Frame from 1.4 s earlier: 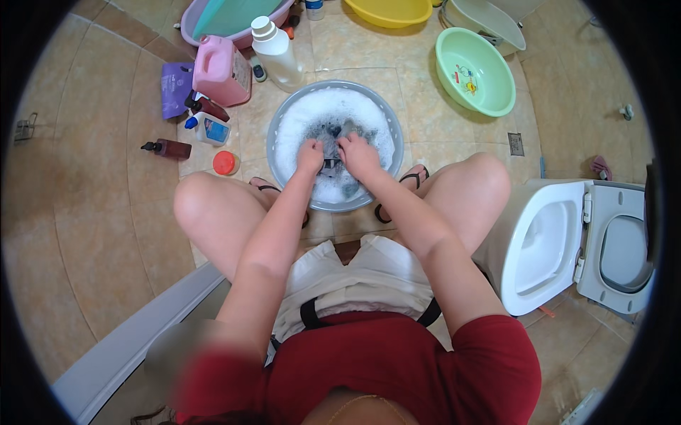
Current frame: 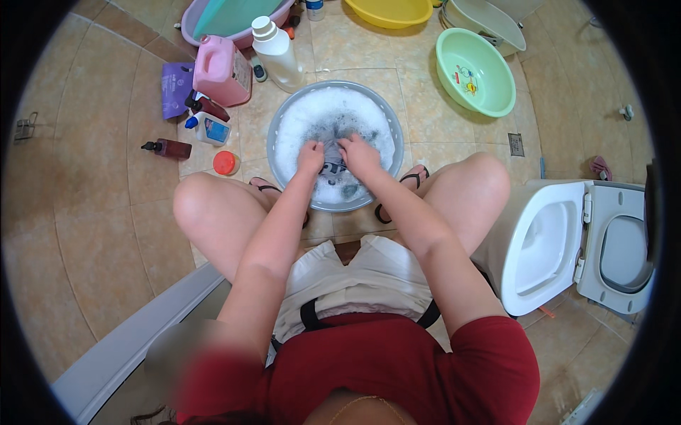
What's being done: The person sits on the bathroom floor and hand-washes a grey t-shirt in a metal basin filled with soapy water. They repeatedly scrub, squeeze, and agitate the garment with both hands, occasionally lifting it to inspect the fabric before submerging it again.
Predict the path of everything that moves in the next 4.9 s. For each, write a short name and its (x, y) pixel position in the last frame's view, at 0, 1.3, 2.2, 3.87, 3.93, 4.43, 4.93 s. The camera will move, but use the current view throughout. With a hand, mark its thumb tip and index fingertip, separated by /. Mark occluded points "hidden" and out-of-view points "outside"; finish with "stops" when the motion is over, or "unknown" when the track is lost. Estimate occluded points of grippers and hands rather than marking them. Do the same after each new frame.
grey garment with black lettered waistband: (333, 157) (331, 140) (330, 148) (337, 147) stops
left hand: (320, 143)/(319, 147) (297, 117)/(308, 120) (315, 137)/(317, 123) (320, 134)/(324, 125) stops
right hand: (342, 149)/(344, 143) (355, 116)/(353, 127) (346, 132)/(346, 127) (377, 373)/(278, 389) (375, 367)/(283, 384) (355, 378)/(299, 389) (306, 345)/(278, 354)

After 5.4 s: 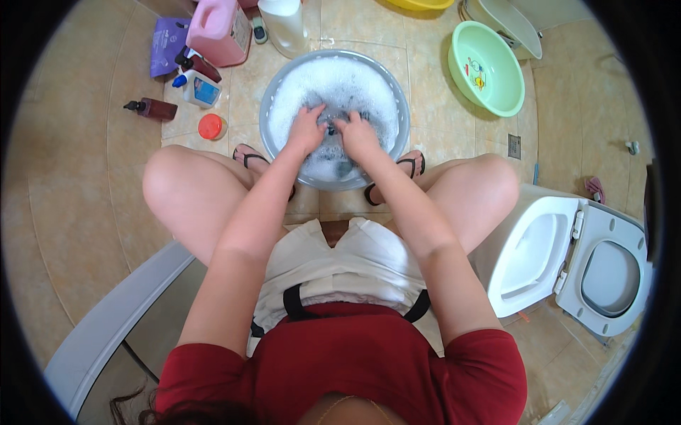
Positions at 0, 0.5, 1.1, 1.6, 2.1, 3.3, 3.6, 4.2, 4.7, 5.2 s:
grey garment with black lettered waistband: (333, 125) (329, 118) (338, 115) (343, 93) (332, 109) (320, 105) (317, 124) (329, 120) (323, 107) (320, 116)
left hand: (324, 123)/(321, 106) (311, 91)/(324, 103) (314, 94)/(315, 95) (356, 70)/(355, 47) (307, 99)/(306, 87) (306, 85)/(328, 94) (312, 92)/(328, 99) (309, 131)/(315, 111) (304, 79)/(329, 99) (313, 83)/(328, 96)
right hand: (342, 133)/(338, 123) (302, 134)/(306, 131) (370, 83)/(373, 90) (353, 119)/(345, 86) (362, 118)/(358, 93) (307, 139)/(302, 119) (319, 120)/(314, 104) (357, 133)/(344, 116) (318, 133)/(308, 121) (317, 129)/(312, 114)

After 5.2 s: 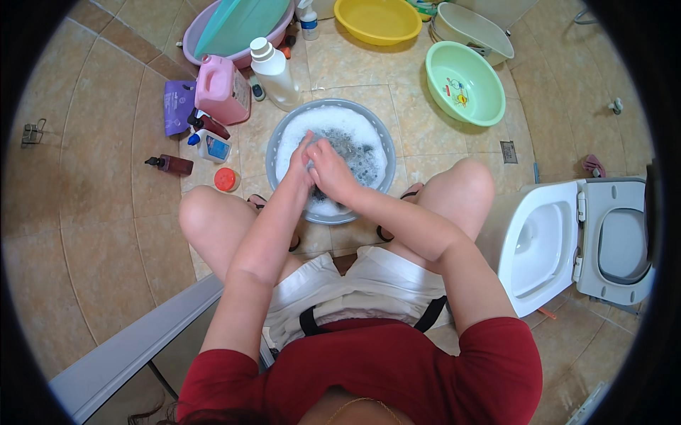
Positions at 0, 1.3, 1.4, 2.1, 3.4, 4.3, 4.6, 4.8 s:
grey garment with black lettered waistband: (317, 159) (319, 141) (319, 141) (316, 131) (327, 129) (323, 134) (319, 140) (320, 131)
left hand: (308, 131)/(323, 141) (262, 135)/(261, 130) (262, 135)/(261, 131) (237, 123)/(237, 117) (260, 125)/(285, 132) (245, 135)/(252, 133) (233, 130)/(236, 128) (220, 123)/(223, 114)
right hand: (315, 170)/(309, 158) (367, 128)/(369, 122) (368, 126)/(370, 121) (392, 112)/(394, 110) (386, 103)/(370, 125) (403, 119)/(400, 113) (412, 111)/(402, 111) (415, 99)/(403, 99)

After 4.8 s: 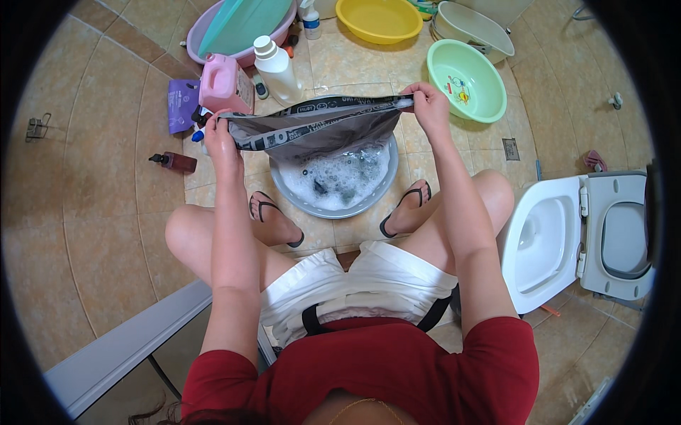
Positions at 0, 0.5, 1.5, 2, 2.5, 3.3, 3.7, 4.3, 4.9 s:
grey garment with black lettered waistband: (322, 125) (337, 157) (323, 124) (334, 162) (334, 166) (333, 142) (321, 137) (337, 158) (330, 171)
left hand: (224, 118)/(227, 110) (320, 154)/(326, 143) (277, 94)/(284, 88) (320, 148)/(325, 140) (323, 158)/(322, 158) (335, 129)/(334, 120) (292, 109)/(296, 101) (330, 142)/(328, 146) (321, 131)/(335, 137)
right hand: (416, 94)/(404, 95) (354, 148)/(344, 144) (363, 96)/(360, 92) (347, 152)/(342, 148) (348, 158)/(346, 157) (355, 112)/(346, 112) (352, 134)/(351, 137) (341, 159)/(340, 145) (323, 142)/(328, 142)

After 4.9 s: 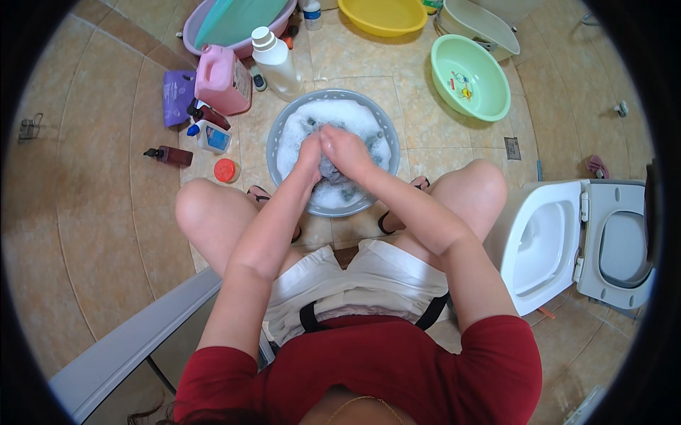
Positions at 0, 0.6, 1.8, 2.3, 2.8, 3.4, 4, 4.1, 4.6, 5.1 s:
grey garment with black lettered waistband: (330, 168) (337, 151) (339, 165) (337, 158) (332, 176) (328, 166) (341, 170) (337, 174) (327, 174) (332, 161)
left hand: (321, 126)/(335, 132) (327, 154)/(325, 140) (327, 120)/(339, 132) (318, 121)/(327, 132) (321, 140)/(324, 145) (316, 126)/(327, 140) (329, 127)/(341, 142) (326, 125)/(338, 140) (323, 124)/(332, 136) (320, 133)/(321, 141)
right hand: (323, 138)/(328, 137) (350, 151)/(351, 144) (337, 118)/(333, 131) (349, 121)/(349, 133) (323, 143)/(330, 145) (321, 138)/(322, 150) (343, 117)/(339, 130) (337, 121)/(335, 132) (328, 133)/(327, 141) (341, 133)/(344, 138)

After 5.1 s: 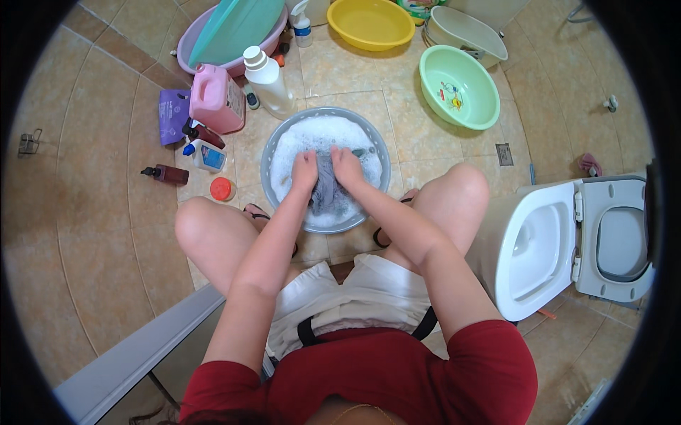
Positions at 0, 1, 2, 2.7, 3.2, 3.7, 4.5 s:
grey garment with black lettered waistband: (325, 178) (332, 192) (313, 188) (316, 193) (325, 183) (313, 182) (311, 185)
left hand: (312, 151)/(313, 159) (327, 147)/(337, 157) (309, 142)/(320, 150) (308, 142)/(320, 150) (316, 163)/(312, 167) (306, 154)/(317, 159) (304, 140)/(314, 152)
right hand: (332, 150)/(336, 155) (330, 142)/(329, 152) (308, 159)/(310, 163) (310, 152)/(310, 160) (328, 162)/(336, 164) (303, 164)/(309, 169) (308, 162)/(308, 163)

